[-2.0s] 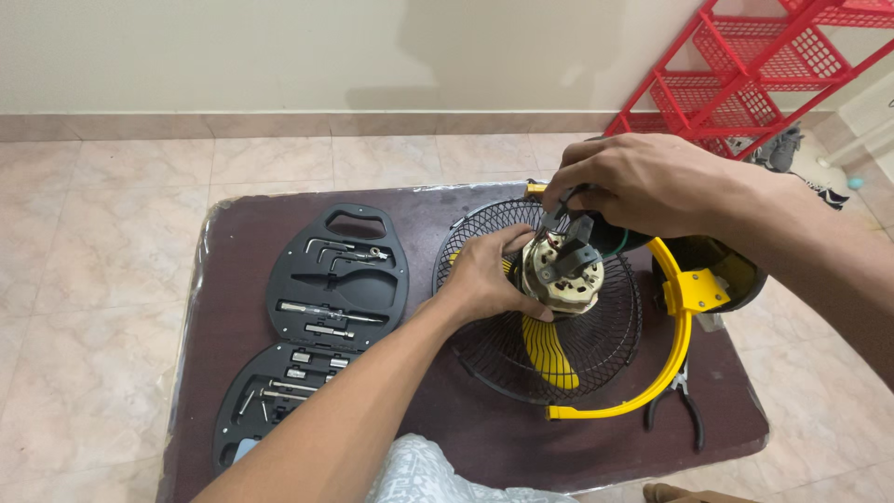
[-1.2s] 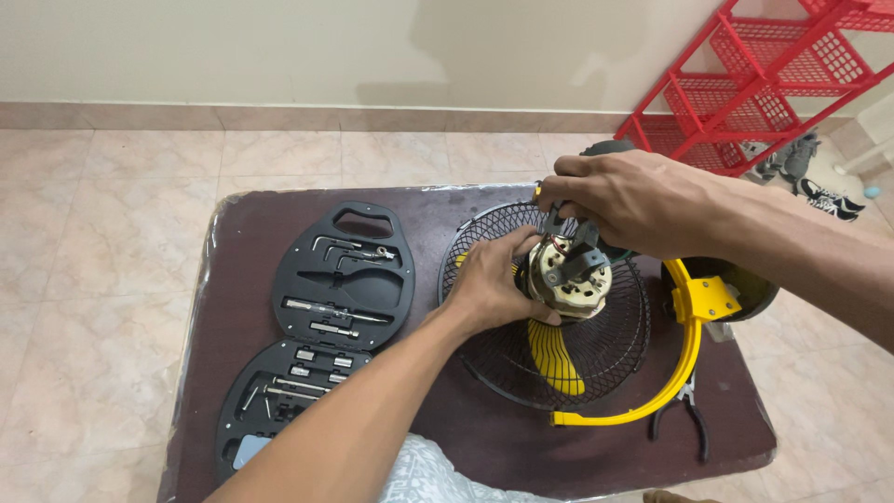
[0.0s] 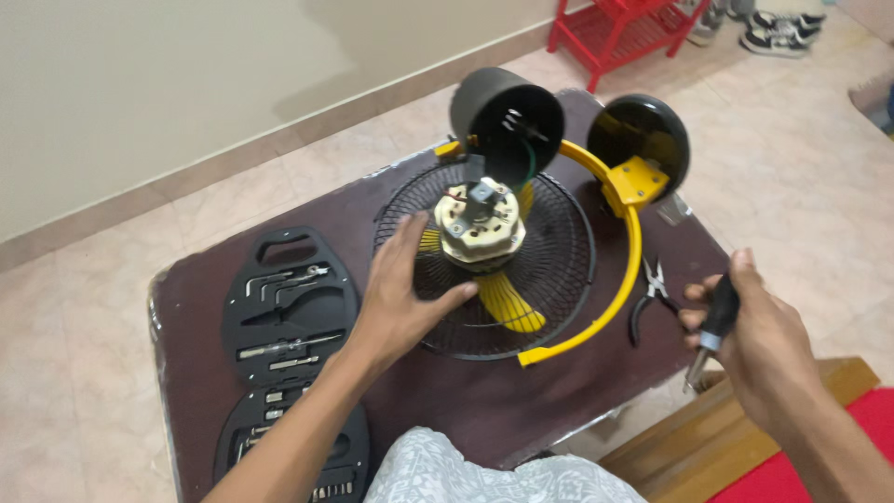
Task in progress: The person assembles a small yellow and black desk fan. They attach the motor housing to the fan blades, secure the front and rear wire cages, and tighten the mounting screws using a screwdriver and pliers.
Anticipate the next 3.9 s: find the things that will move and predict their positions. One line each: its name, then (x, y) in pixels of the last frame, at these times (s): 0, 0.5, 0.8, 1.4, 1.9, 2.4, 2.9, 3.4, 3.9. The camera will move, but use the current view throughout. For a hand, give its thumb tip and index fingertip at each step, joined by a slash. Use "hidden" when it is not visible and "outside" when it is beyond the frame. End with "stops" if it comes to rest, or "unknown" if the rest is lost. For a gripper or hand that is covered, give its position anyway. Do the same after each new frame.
yellow and black desk fan: (489, 249) (489, 249) (489, 249) (489, 249) (489, 249) (489, 249) (491, 240) (489, 234) (485, 218)
screwdriver with black and grey handle: (714, 328) (713, 264) (644, 277) (257, 355) (249, 326) (270, 319) stops
left hand: (470, 291)/(419, 214) (487, 317)/(428, 242) (439, 312)/(444, 292) (288, 360)/(260, 349) (270, 338)/(265, 304) (370, 315)/(350, 269) (385, 246)/(358, 251) (387, 297)/(366, 206) (417, 302)/(364, 200)
right hand: (745, 257)/(711, 286) (693, 253)/(708, 243) (642, 243)/(617, 253) (468, 317)/(443, 311) (494, 302)/(484, 294) (507, 363)/(485, 300) (557, 375)/(515, 288) (589, 325)/(511, 261) (608, 290)/(525, 260)

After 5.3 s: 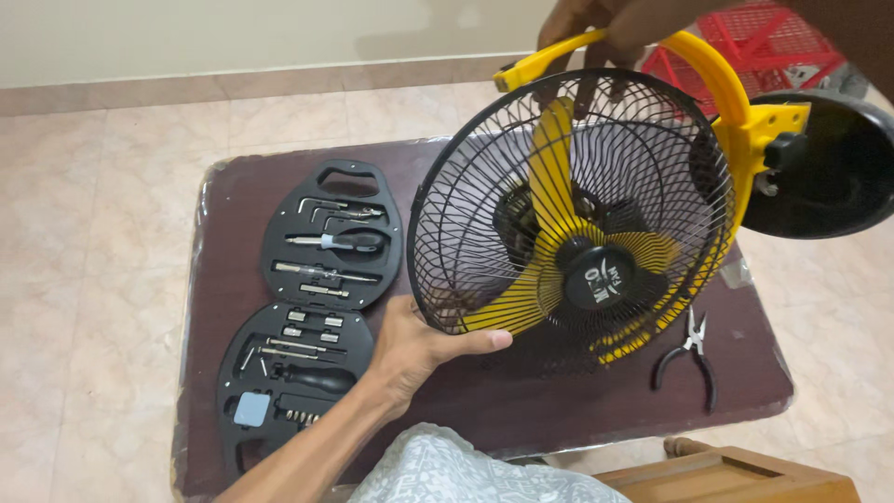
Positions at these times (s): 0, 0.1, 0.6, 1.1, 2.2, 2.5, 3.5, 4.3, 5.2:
yellow and black desk fan: (576, 224) (571, 226) (573, 234) (596, 218) (608, 134) (575, 128) (591, 139) (579, 152) (584, 238)
left hand: (499, 343)/(490, 308) (494, 343)/(490, 316) (502, 331)/(503, 294) (567, 290)/(558, 262) (525, 134)/(532, 114) (494, 124)/(513, 106) (513, 139)/(541, 121) (557, 166)/(559, 140) (508, 260)/(520, 263)
right hand: (606, 65)/(545, 59) (577, 71)/(516, 69) (536, 86)/(491, 82) (592, 83)/(552, 63) (735, 276)/(753, 279) (832, 233)/(835, 220) (700, 244)/(681, 217) (603, 258)/(578, 262) (583, 312)/(571, 289)

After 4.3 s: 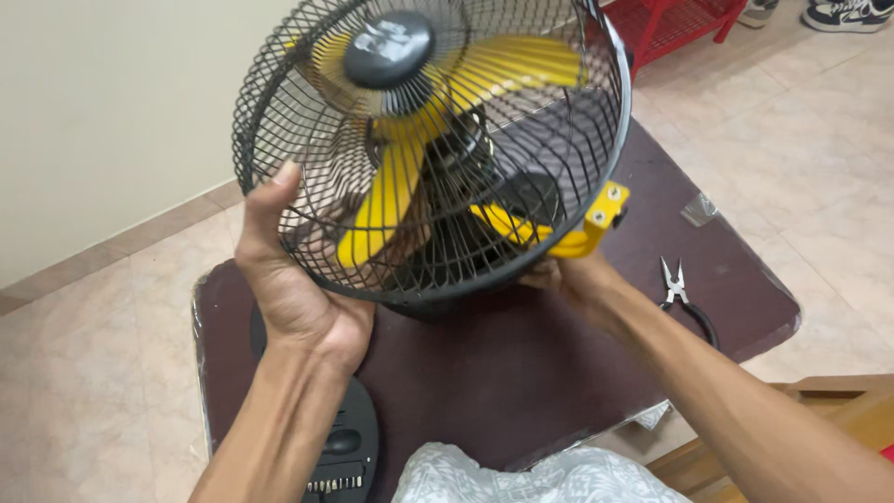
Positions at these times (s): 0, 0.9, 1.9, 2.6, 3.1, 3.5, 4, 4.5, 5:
yellow and black desk fan: (433, 140) (486, 211) (442, 192) (450, 200) (457, 192) (464, 192) (476, 193) stops
left hand: (287, 177)/(333, 148) (365, 267)/(394, 263) (322, 238)/(368, 218) (338, 148)/(336, 169) (343, 124)/(342, 141) (364, 130)/(362, 147) (375, 131)/(370, 144) (380, 131)/(374, 148) (370, 132)/(366, 147)
right hand: (533, 222)/(518, 235) (529, 282)/(518, 263) (621, 108)/(586, 121) (583, 50)/(571, 55) (585, 55)/(580, 64) (598, 60)/(631, 107) (619, 48)/(610, 65) (613, 44)/(613, 77) (627, 57)/(631, 96)

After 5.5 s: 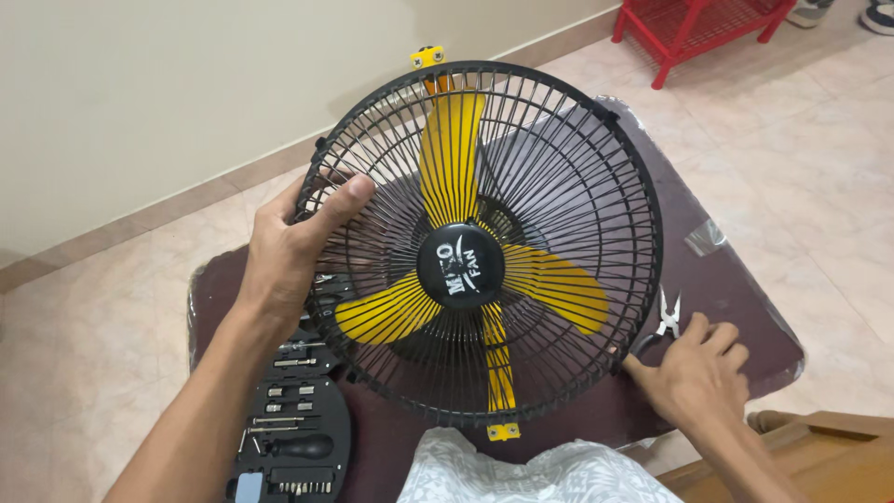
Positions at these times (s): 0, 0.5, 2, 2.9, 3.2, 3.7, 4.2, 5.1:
yellow and black desk fan: (475, 251) (491, 244) (496, 243) (498, 240) (491, 241) (482, 251) (441, 240) (450, 255)
black-handled needle-nose pliers: (669, 331) (739, 235) (683, 139) (700, 57) (764, 92) (735, 208) (621, 432) (595, 393)
left hand: (360, 186)/(365, 194) (399, 134)/(313, 128) (650, 283)/(645, 144) (662, 287)/(674, 153) (688, 299)/(676, 162) (398, 244)/(308, 234) (307, 194)/(348, 191) (318, 222)/(361, 217)
right hand: (617, 358)/(705, 325) (735, 264)/(740, 249) (708, 174)/(699, 135) (723, 58)/(703, 33) (717, 144)/(727, 106) (682, 206)/(681, 208) (572, 426)/(591, 412) (543, 430)/(596, 418)

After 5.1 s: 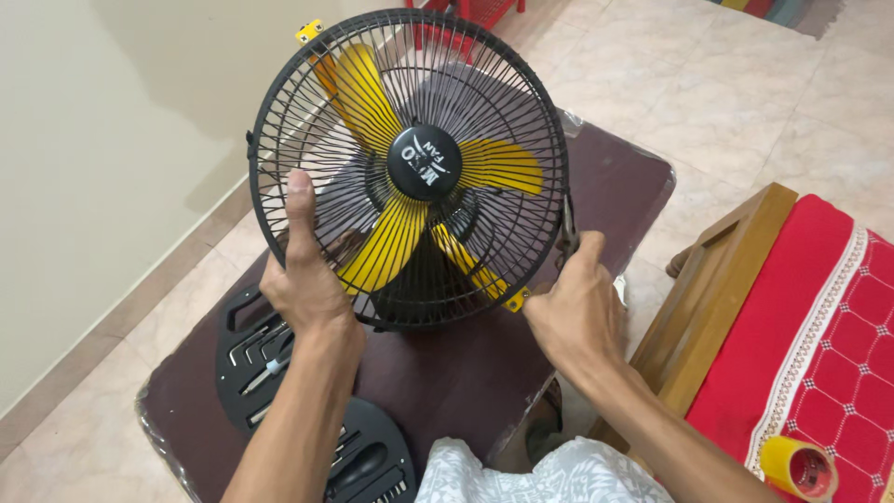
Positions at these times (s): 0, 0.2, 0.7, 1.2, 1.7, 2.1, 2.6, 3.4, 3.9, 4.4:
black-handled needle-nose pliers: (570, 238) (574, 237) (575, 234) (579, 223) (575, 221) (570, 211) (570, 215) stops
right hand: (553, 288)/(582, 253) (562, 285)/(583, 256) (567, 283)/(585, 251) (573, 272)/(587, 233) (555, 264)/(579, 237) (561, 260)/(583, 231) (575, 267)/(586, 242) (550, 274)/(589, 239) (554, 280)/(590, 240) (568, 275)/(586, 244)

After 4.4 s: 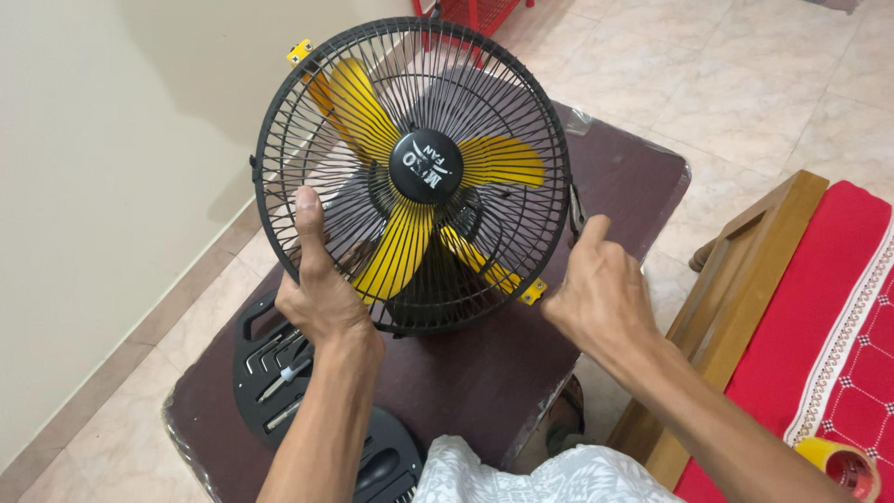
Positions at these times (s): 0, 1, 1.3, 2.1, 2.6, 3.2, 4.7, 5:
yellow and black desk fan: (416, 173) (412, 173) (412, 175) (417, 174) (410, 165) (409, 177) (367, 210) (367, 214)
black-handled needle-nose pliers: (577, 224) (574, 221) (572, 222) (579, 225) (588, 216) (616, 243) (470, 406) (518, 367)
left hand: (307, 195)/(329, 202) (303, 199)/(325, 204) (300, 196)/(324, 200) (308, 195)/(326, 201) (295, 188)/(316, 195) (294, 204)/(318, 208) (294, 222)/(328, 208) (351, 239)/(351, 224)
right hand: (578, 278)/(597, 246) (576, 275)/(590, 248) (555, 284)/(587, 246) (590, 274)/(598, 253) (607, 258)/(611, 237) (588, 270)/(588, 244) (436, 426)/(453, 436) (487, 388)/(495, 388)

